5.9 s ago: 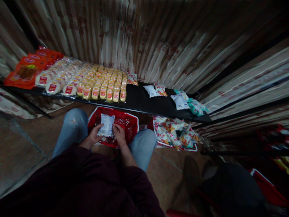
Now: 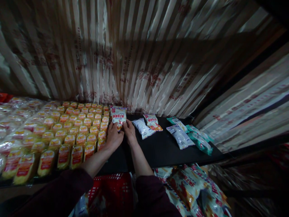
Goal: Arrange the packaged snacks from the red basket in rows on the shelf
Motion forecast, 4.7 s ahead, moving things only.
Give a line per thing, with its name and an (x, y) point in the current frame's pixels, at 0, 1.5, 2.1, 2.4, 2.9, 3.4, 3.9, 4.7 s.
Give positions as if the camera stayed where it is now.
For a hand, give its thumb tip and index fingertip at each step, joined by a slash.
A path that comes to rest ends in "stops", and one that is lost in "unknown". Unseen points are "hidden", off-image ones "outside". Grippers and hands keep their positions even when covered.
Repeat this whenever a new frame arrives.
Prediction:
white snack bag with red lettering: (143, 128) (143, 128) (142, 127) (141, 127) (135, 148) (127, 183) (107, 209) (96, 214)
left hand: (120, 131)/(117, 122) (118, 130)/(118, 124) (124, 152)/(127, 143) (124, 160)/(127, 152) (126, 174)/(129, 160) (121, 214)/(127, 195) outside/(95, 207) outside/(86, 211)
right hand: (124, 122)/(124, 119) (120, 124)/(125, 118) (132, 132)/(133, 125) (140, 139)/(142, 129) (136, 167)/(137, 151) (129, 212)/(133, 184) outside outside/(106, 211)

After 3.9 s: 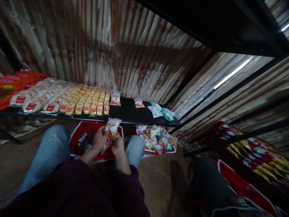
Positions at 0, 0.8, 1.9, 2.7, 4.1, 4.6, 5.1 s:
white snack bag with red lettering: (112, 128) (106, 132) (106, 134) (103, 134) (101, 137) (109, 138) (111, 134)
left hand: (107, 132)/(106, 128) (103, 135)/(102, 130) (104, 137)/(103, 136) unknown
right hand: (114, 137)/(115, 130) (108, 133)/(111, 131) (112, 133)/(109, 136) (109, 134)/(107, 134) (105, 136)/(103, 139) (109, 136)/(109, 135) (114, 134)/(114, 130)

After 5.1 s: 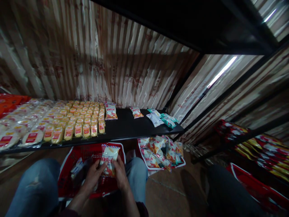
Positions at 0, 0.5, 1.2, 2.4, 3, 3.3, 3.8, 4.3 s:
white snack bag with red lettering: (109, 159) (112, 157) (109, 158) (110, 160) (111, 156) (112, 155) (115, 153) (114, 149)
left hand: (107, 160)/(107, 159) (109, 159)/(108, 158) (108, 158)/(106, 157) (106, 153)/(106, 157) (106, 149)/(106, 155) (107, 146)/(109, 151) (111, 145)/(112, 150) (110, 142)/(111, 147)
right hand: (112, 159)/(112, 152) (118, 150)/(112, 151) (117, 151)/(111, 153) unknown

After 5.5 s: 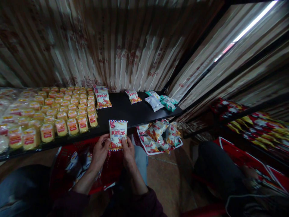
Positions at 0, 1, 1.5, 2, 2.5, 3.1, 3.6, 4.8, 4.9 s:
white snack bag with red lettering: (117, 134) (119, 127) (111, 131) (110, 129) (113, 121) (111, 108) (107, 104) (105, 103) (104, 104)
left hand: (111, 138)/(110, 136) (113, 134)/(110, 128) unknown
right hand: (124, 139)/(121, 136) (127, 133)/(124, 128) (120, 143)/(116, 135) (114, 141)/(118, 129) (117, 130)/(117, 124) (116, 113)/(117, 110) (113, 109)/(113, 107) (111, 100)/(111, 99) (110, 101)/(111, 99)

